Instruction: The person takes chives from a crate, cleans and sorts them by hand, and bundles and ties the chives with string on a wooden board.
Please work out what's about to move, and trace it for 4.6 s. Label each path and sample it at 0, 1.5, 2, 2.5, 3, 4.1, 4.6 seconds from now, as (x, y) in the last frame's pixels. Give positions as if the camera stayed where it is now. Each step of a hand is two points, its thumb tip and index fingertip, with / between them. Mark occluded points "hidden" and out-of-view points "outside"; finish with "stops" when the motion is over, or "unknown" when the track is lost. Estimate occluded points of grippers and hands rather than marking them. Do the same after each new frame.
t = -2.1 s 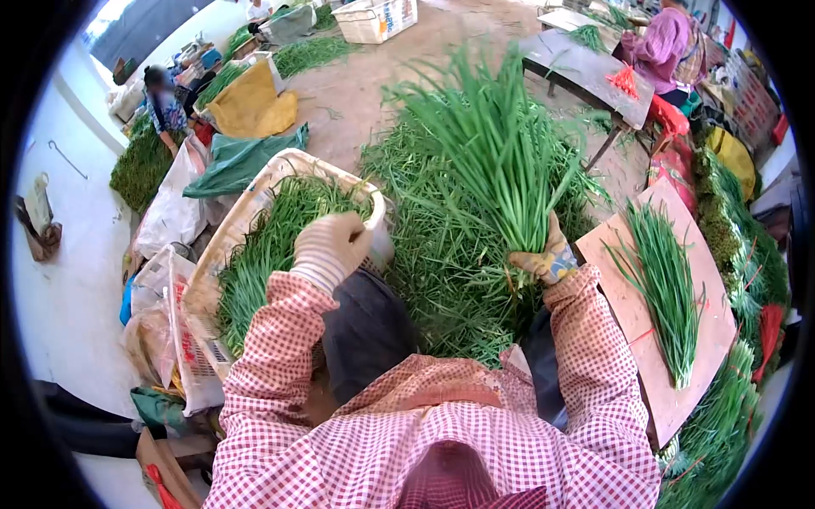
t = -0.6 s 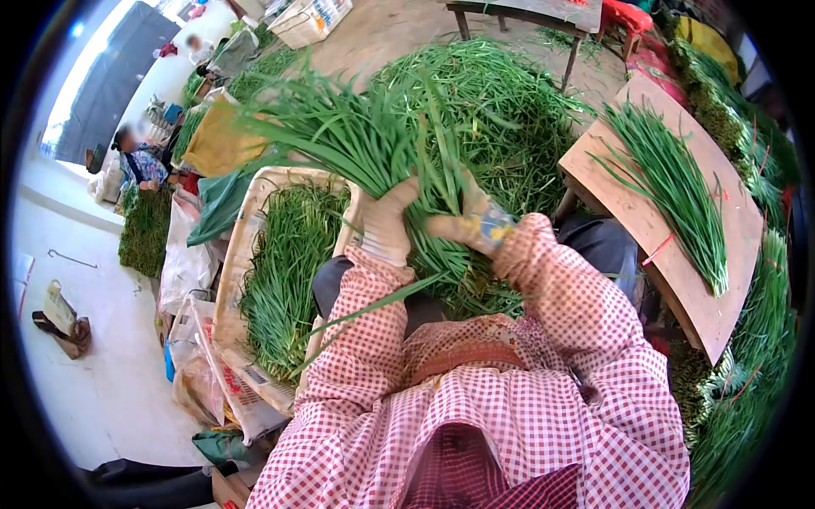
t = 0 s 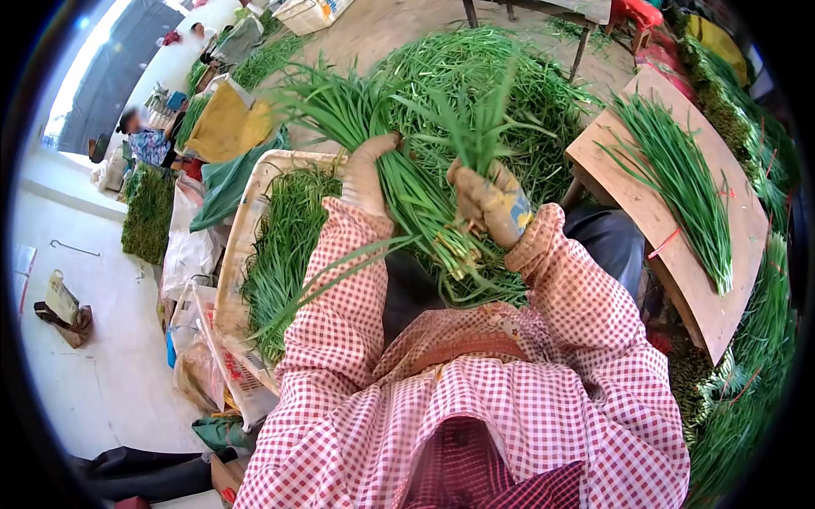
bunch of green chives: (385, 159) (351, 117) (374, 129) (305, 114) (346, 166) (296, 196) (300, 179)
handful of loose chive leaves: (481, 134) (475, 143) (521, 154) (547, 161) (488, 179) hidden hidden
left hand: (393, 139)/(404, 139) (352, 95)/(352, 95) (391, 109)/(367, 102) (284, 92)/(289, 87) (295, 137)/(311, 136) (260, 184)/(262, 156) (290, 164)/(299, 154)
right hand: (467, 163)/(454, 173) (455, 194)/(460, 147) (480, 197)/(482, 184) (542, 189)/(529, 181) (475, 209)/(442, 191) (431, 198)/(438, 183) (499, 256)/(505, 226)

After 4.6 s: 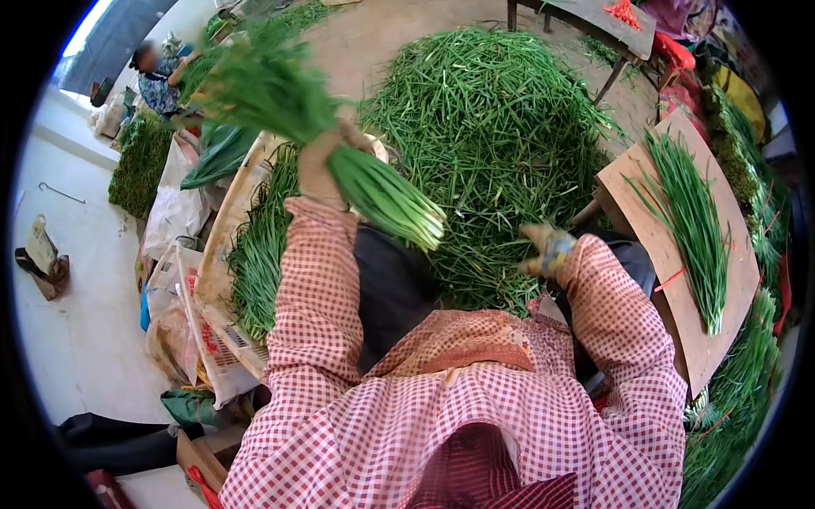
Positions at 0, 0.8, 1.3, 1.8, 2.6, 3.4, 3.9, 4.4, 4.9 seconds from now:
bunch of green chives: (334, 150) (539, 105) (430, 214) (462, 291) (452, 287) (463, 288) (467, 287) (470, 285) (449, 281)
left hand: (327, 131)/(337, 121) (470, 191)/(459, 185) (441, 216)/(461, 192) (439, 326)/(454, 303) (443, 336)/(445, 299) (444, 331)/(446, 300) (448, 325)/(455, 297) (450, 313)/(456, 292) (430, 318)/(431, 295)
right hand: (518, 266)/(525, 237) (497, 132)/(503, 116) (457, 318)/(428, 298) (501, 263)/(503, 207) (484, 225)/(462, 221) (531, 150)/(525, 151) (471, 243)/(459, 233) (474, 232)/(471, 223) (516, 183)/(521, 176)

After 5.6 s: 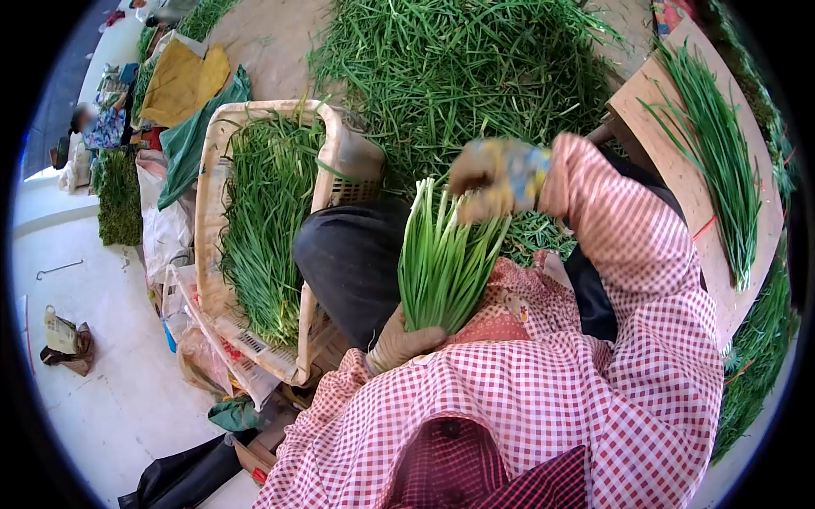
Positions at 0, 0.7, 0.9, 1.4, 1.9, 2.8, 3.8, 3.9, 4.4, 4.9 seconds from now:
bunch of green chives: (446, 267) (451, 264) (430, 267) (389, 281) (447, 307) (491, 145) (705, 76) hidden (690, 30) (436, 88)
left hand: (445, 330)/(444, 283) (443, 332)/(449, 289) (420, 337)/(434, 289) (380, 357)/(418, 306) (447, 369)/(464, 322) (255, 319)/(226, 285) (650, 232)/(666, 151) (714, 201)/(729, 124) (711, 112)/(697, 59) (441, 78)/(433, 39)
right hand: (464, 211)/(459, 192) (432, 184)/(430, 185) (462, 123)/(464, 123) (473, 232)/(448, 148) (498, 310)/(463, 147) outside (720, 121)/(678, 85) (768, 122)/(722, 73) (679, 18)/outside (603, 258)/(606, 187)

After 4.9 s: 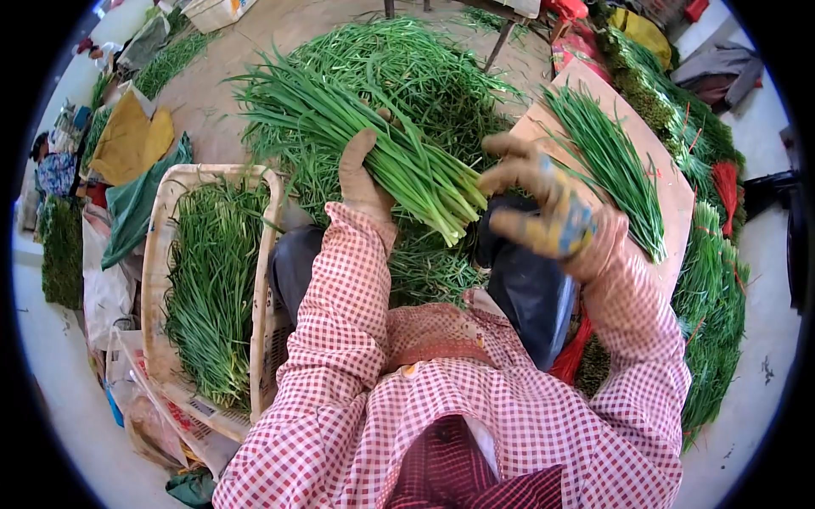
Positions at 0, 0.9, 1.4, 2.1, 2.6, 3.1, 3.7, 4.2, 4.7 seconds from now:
bunch of green chives: (369, 143) (342, 123) (337, 77) (448, 191) (634, 142) (622, 157) (598, 147) (609, 167) (609, 167)
left hand: (374, 134)/(367, 109) (404, 152)/(408, 123) (384, 125)/(413, 88) (423, 167)/(442, 157) (551, 16)/(546, 22) (634, 239)/(665, 219) (636, 237)/(654, 204) (569, 252)/(583, 221) (229, 399)/(221, 396)
right hand: (499, 229)/(490, 184) (449, 269)/(476, 159) (480, 149)/(468, 58) (536, 280)/(539, 210) (669, 235)/(683, 199) (650, 251)/(659, 214) (635, 241)/(655, 193) (638, 224)/(645, 184) (301, 210)/(292, 187)

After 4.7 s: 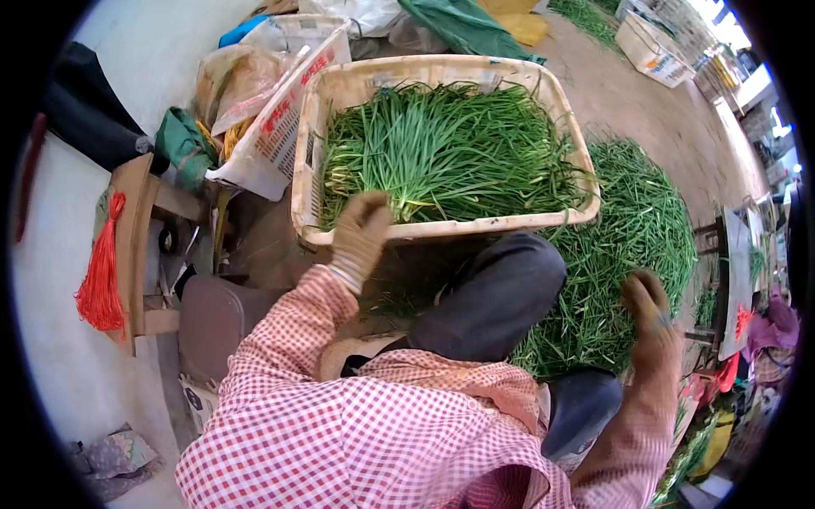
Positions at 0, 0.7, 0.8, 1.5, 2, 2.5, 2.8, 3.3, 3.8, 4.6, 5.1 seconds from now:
bunch of green chives: (420, 153) (397, 134) (399, 132) (409, 138) (418, 131) (545, 128) (677, 246) (665, 300) (663, 319) (718, 346) (723, 327)
left hand: (388, 212)/(387, 199) (421, 215)/(394, 200) (431, 219)/(408, 196) (430, 172)/(425, 185) (405, 140)/(390, 128) (384, 166)/(378, 142) (401, 145)/(395, 124) (663, 300)/(648, 298) (651, 303)/(657, 299) (645, 379)/(672, 315) (689, 292)/(692, 312)
right hand: (636, 287)/(639, 267) (392, 176)/(430, 173) (403, 178)/(439, 175) (416, 176)/(437, 169) (423, 175)/(430, 163) (592, 220)/(563, 202) (647, 326)/(649, 294) (603, 363)/(654, 335) (586, 398)/(628, 355) (700, 335)/(700, 307) (691, 335)/(720, 311)

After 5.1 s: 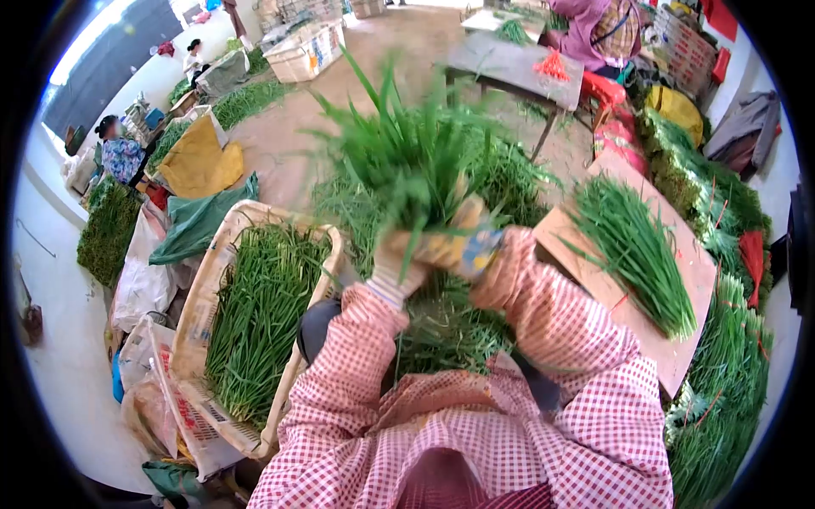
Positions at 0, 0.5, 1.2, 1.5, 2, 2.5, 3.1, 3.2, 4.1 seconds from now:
bunch of green chives: (414, 178) (378, 223) (339, 204) (370, 200) (362, 216) (352, 228) (338, 210) (341, 210) (327, 254)
handful of loose chive leaves: hidden (518, 358) (564, 314) (486, 276) (528, 262) (489, 233) (518, 262) (458, 269) hidden
left hand: (394, 198)/(427, 191) (394, 187)/(389, 184) (311, 173)/(319, 169) (356, 183)/(351, 176) (309, 200)/(325, 193) (302, 200)/(312, 201) (278, 188)/(289, 189) (292, 187)/(304, 189) (273, 227)/(277, 206)
right hand: (403, 234)/(404, 174) (432, 330)/(428, 263) (562, 288)/(550, 291) (471, 250)/(489, 227) (522, 227)/(520, 228) (472, 243)/(467, 240) (497, 282)/(505, 236) (459, 297)/(461, 240) (423, 293)/(430, 232)

